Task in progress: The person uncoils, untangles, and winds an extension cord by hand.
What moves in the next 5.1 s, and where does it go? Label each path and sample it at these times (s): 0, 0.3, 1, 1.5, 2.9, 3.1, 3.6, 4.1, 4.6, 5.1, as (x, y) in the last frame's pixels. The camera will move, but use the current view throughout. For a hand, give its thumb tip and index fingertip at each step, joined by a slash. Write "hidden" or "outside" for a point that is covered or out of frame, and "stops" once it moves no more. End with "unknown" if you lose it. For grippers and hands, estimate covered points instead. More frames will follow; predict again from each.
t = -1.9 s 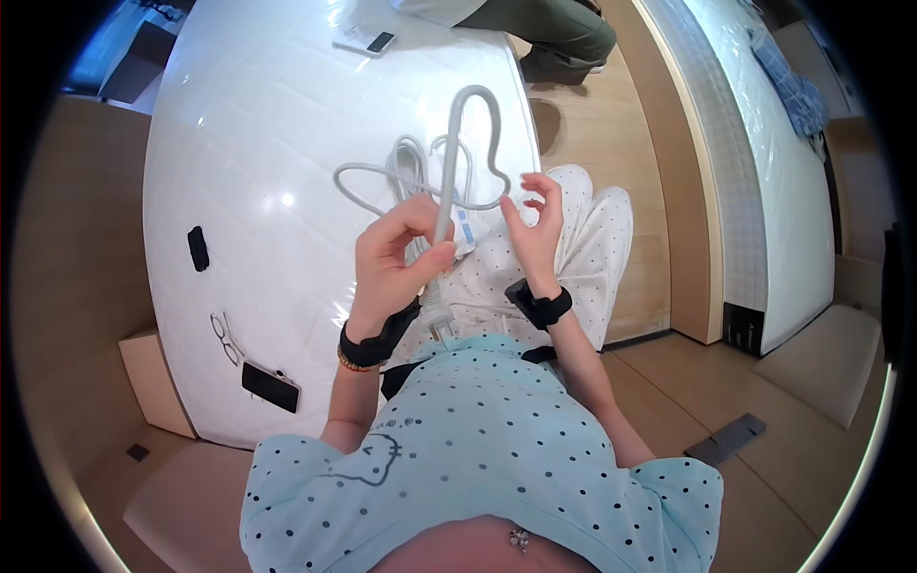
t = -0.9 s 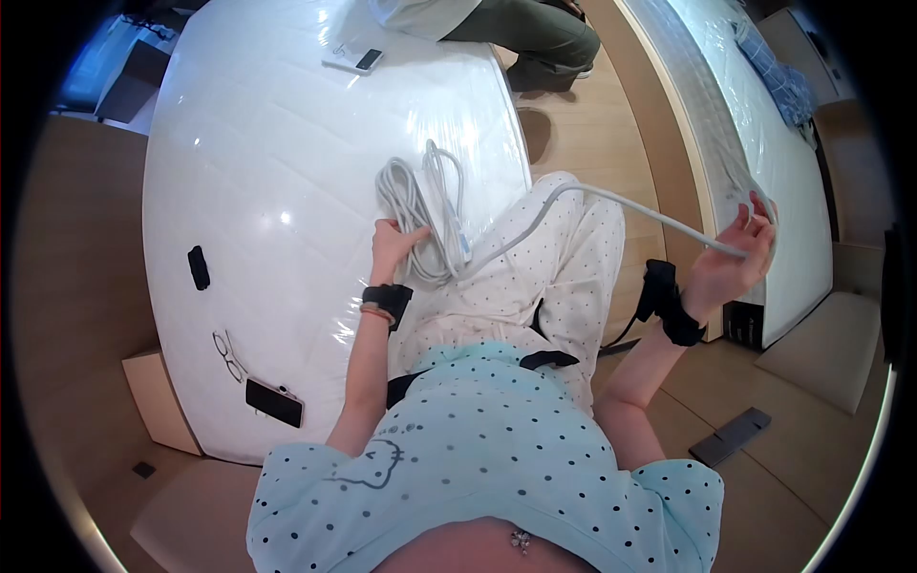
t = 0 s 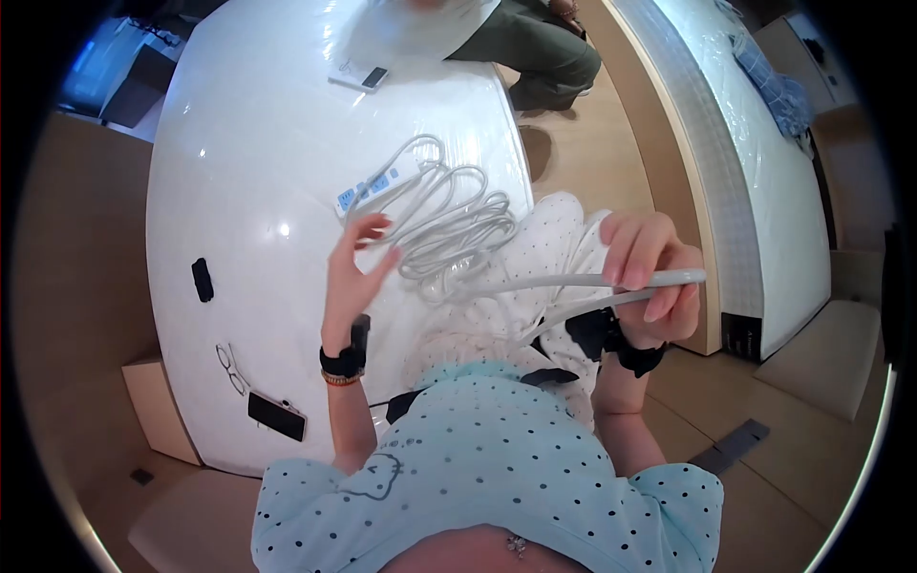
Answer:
gray extension cord with white power strip: (444, 236) (455, 221) (449, 205) (442, 218) (420, 225) (424, 238) (411, 239) (424, 233) (437, 233) (428, 230)
left hand: (399, 257)/(386, 217) (482, 328)/(507, 287) (394, 241)/(420, 275) (454, 295)/(463, 297) (286, 253)/(305, 218) (355, 205)/(362, 168) (208, 258)/(216, 180) (185, 368)/(154, 362) (214, 396)/(295, 450) (242, 291)/(315, 234)
right hand: (697, 293)/(658, 327) (735, 251)/(691, 301) (662, 198)/(644, 234) (556, 259)/(575, 221) (473, 298)/(477, 296) (493, 307)/(490, 301) (536, 261)/(531, 249) (590, 179)/(581, 178) (596, 166)/(580, 165) (549, 259)/(539, 257)

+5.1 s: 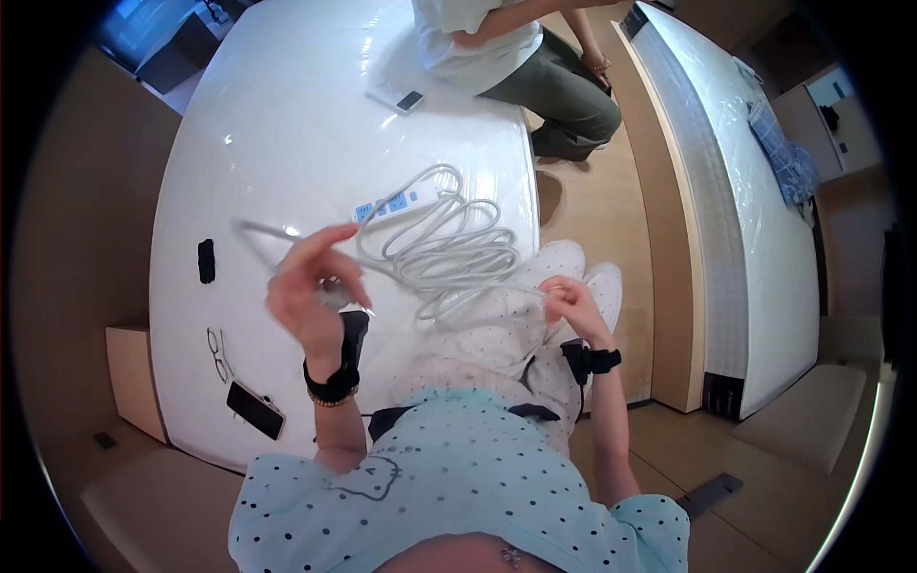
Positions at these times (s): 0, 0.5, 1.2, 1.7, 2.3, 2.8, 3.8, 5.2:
gray extension cord with white power strip: (444, 251) (453, 250) (459, 262) (467, 256) (455, 239) (450, 236) (433, 250) (451, 219)
left hand: (280, 264)/(351, 232) (443, 282)/(458, 267) (471, 333)/(466, 333) (467, 300)/(433, 334) (320, 207)/(323, 266) (356, 250)/(365, 314) (99, 344)/(147, 372) (234, 383)/(297, 391)
right hand: (545, 297)/(536, 295) (538, 282)/(533, 271) (533, 261)/(530, 248) (536, 231)/(533, 219) (446, 305)/(442, 312) (518, 237)/(513, 232) (516, 252)/(518, 248) (445, 276)/(444, 215)

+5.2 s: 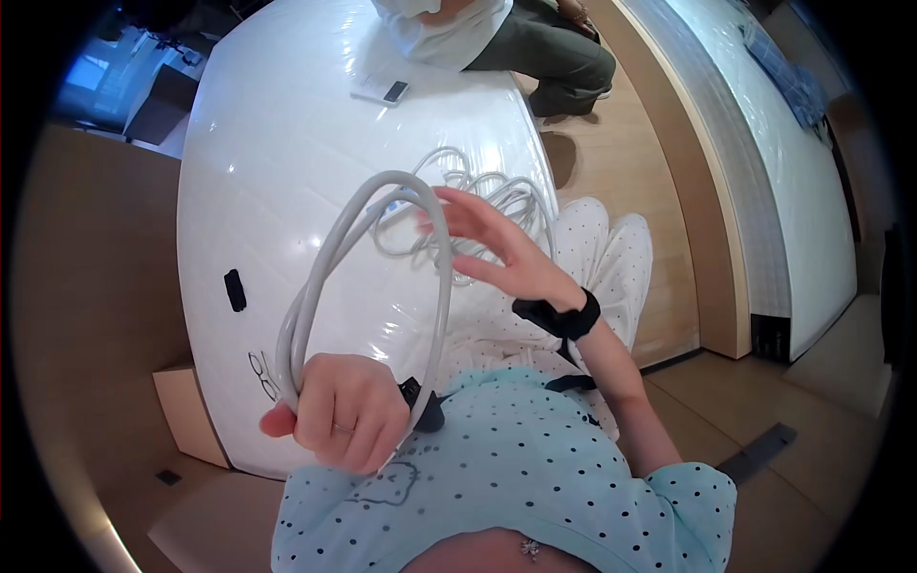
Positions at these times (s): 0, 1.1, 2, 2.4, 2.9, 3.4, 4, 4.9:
gray extension cord with white power strip: (430, 215) (433, 194) (451, 195) (450, 205) (427, 201) (449, 206) (451, 212) (461, 215)
left hand: (247, 420)/(313, 414) (360, 244)/(369, 302) (497, 228)/(472, 273) (498, 225)/(491, 259) (464, 191)/(471, 230) (493, 222)/(504, 258) (379, 261)/(381, 294) (403, 278)/(371, 301)
right hand: (449, 268)/(437, 205) (471, 131)/(457, 140) (509, 260)/(505, 265) (489, 280)/(493, 275) (496, 294)/(511, 289) (480, 267)/(493, 239) (524, 236)/(514, 190) (548, 152)/(544, 169)

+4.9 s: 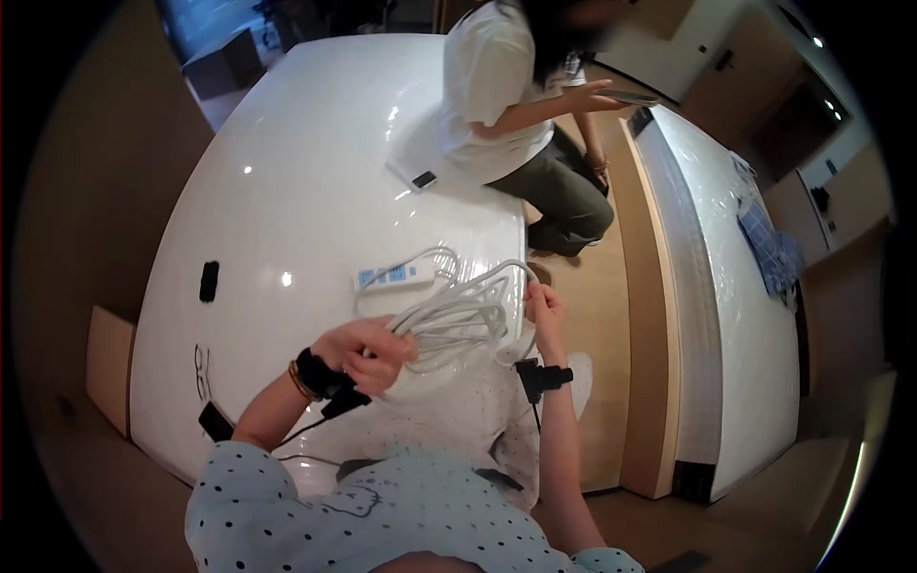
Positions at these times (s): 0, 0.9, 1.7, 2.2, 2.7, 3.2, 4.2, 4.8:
gray extension cord with white power strip: (451, 312) (425, 302) (424, 308) (424, 295) (427, 298) (431, 282) (450, 284) (442, 277)
left hand: (401, 343)/(365, 351) (289, 285)/(289, 321) (406, 292)/(402, 317) (409, 294)/(412, 331) (412, 319)/(402, 338) (431, 300)/(423, 322) (413, 305)/(412, 325) (464, 320)/(460, 325)
right hand: (533, 284)/(524, 297) (520, 343)/(509, 349) (469, 372)/(466, 363) (473, 356)/(473, 348) (512, 339)/(515, 327) (466, 361)/(468, 342) (464, 347)/(458, 335) (460, 356)/(462, 351)

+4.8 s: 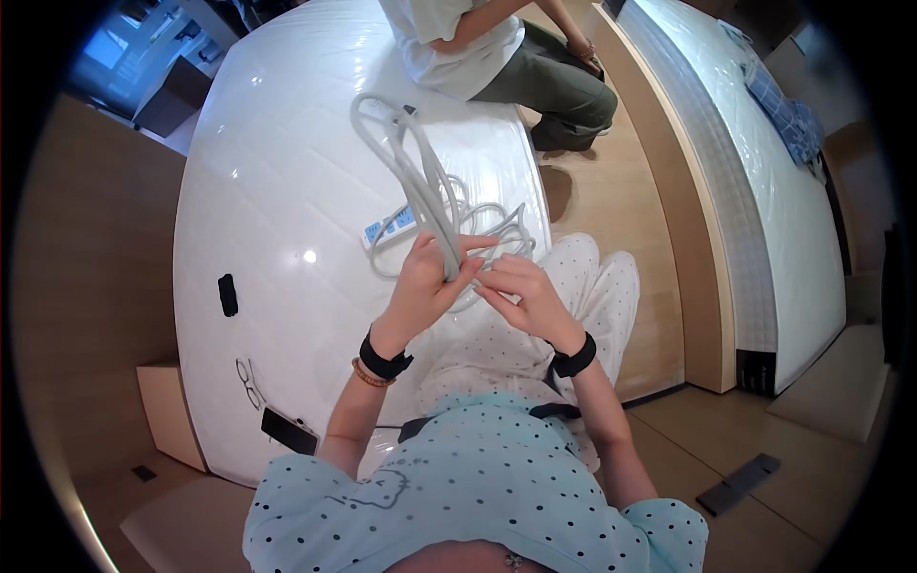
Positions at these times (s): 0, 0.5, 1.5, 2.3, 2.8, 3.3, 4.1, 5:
gray extension cord with white power strip: (437, 212) (448, 233) (465, 248) (417, 247) (414, 260) (397, 255) (374, 252) (418, 229)
left hand: (473, 254)/(472, 260) (408, 226)/(453, 261) (468, 309)/(451, 316) (306, 268)/(316, 297) (293, 337)/(297, 393) (197, 310)/(232, 348) (241, 275)/(258, 323) (450, 255)/(471, 230)
right hand: (484, 293)/(484, 286) (488, 299)/(491, 298) (495, 311)/(488, 266) (549, 156)/(539, 149) (466, 211)/(478, 212) (485, 237)/(486, 226) (512, 233)/(508, 225) (478, 307)/(464, 279)

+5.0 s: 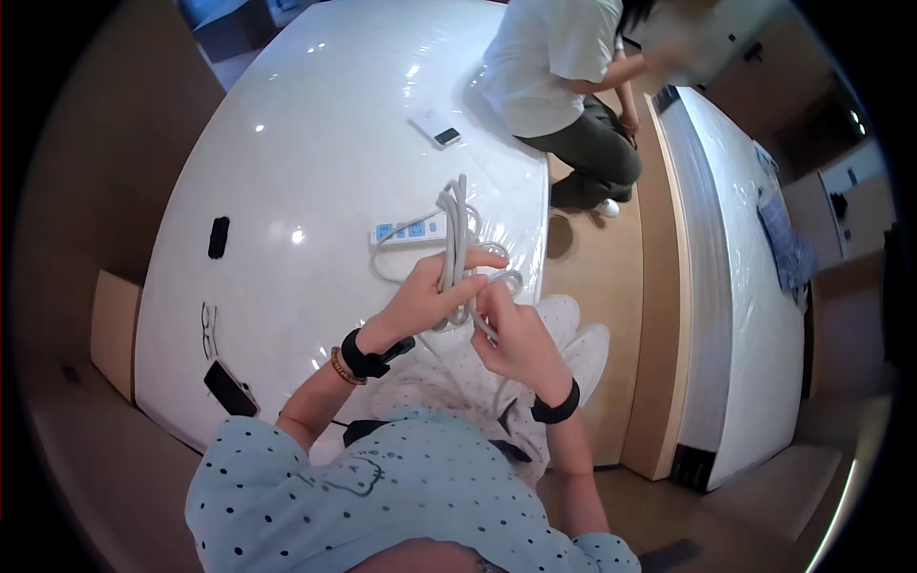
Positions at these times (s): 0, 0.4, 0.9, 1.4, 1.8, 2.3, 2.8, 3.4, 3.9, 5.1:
gray extension cord with white power strip: (456, 244) (468, 279) (448, 285) (458, 288) (464, 273) (387, 231) (424, 255) (445, 258) (480, 285) (453, 277)
left hand: (479, 276)/(501, 261) (468, 299)/(466, 335) (363, 232)/(355, 288) (345, 278)/(345, 314) (327, 218)/(334, 269) (300, 213)/(291, 252) (241, 248)/(266, 281) (378, 248)/(353, 286) (481, 286)/(501, 278) (376, 208)/(411, 252)
right hand: (482, 330)/(481, 301) (465, 336)/(471, 310) (496, 339)/(494, 322) (508, 257)/(503, 277) (418, 311)/(407, 317) (467, 353)/(465, 339) (482, 338)/(477, 321) (514, 349)/(504, 327) (506, 324)/(517, 299) (524, 321)/(525, 307)

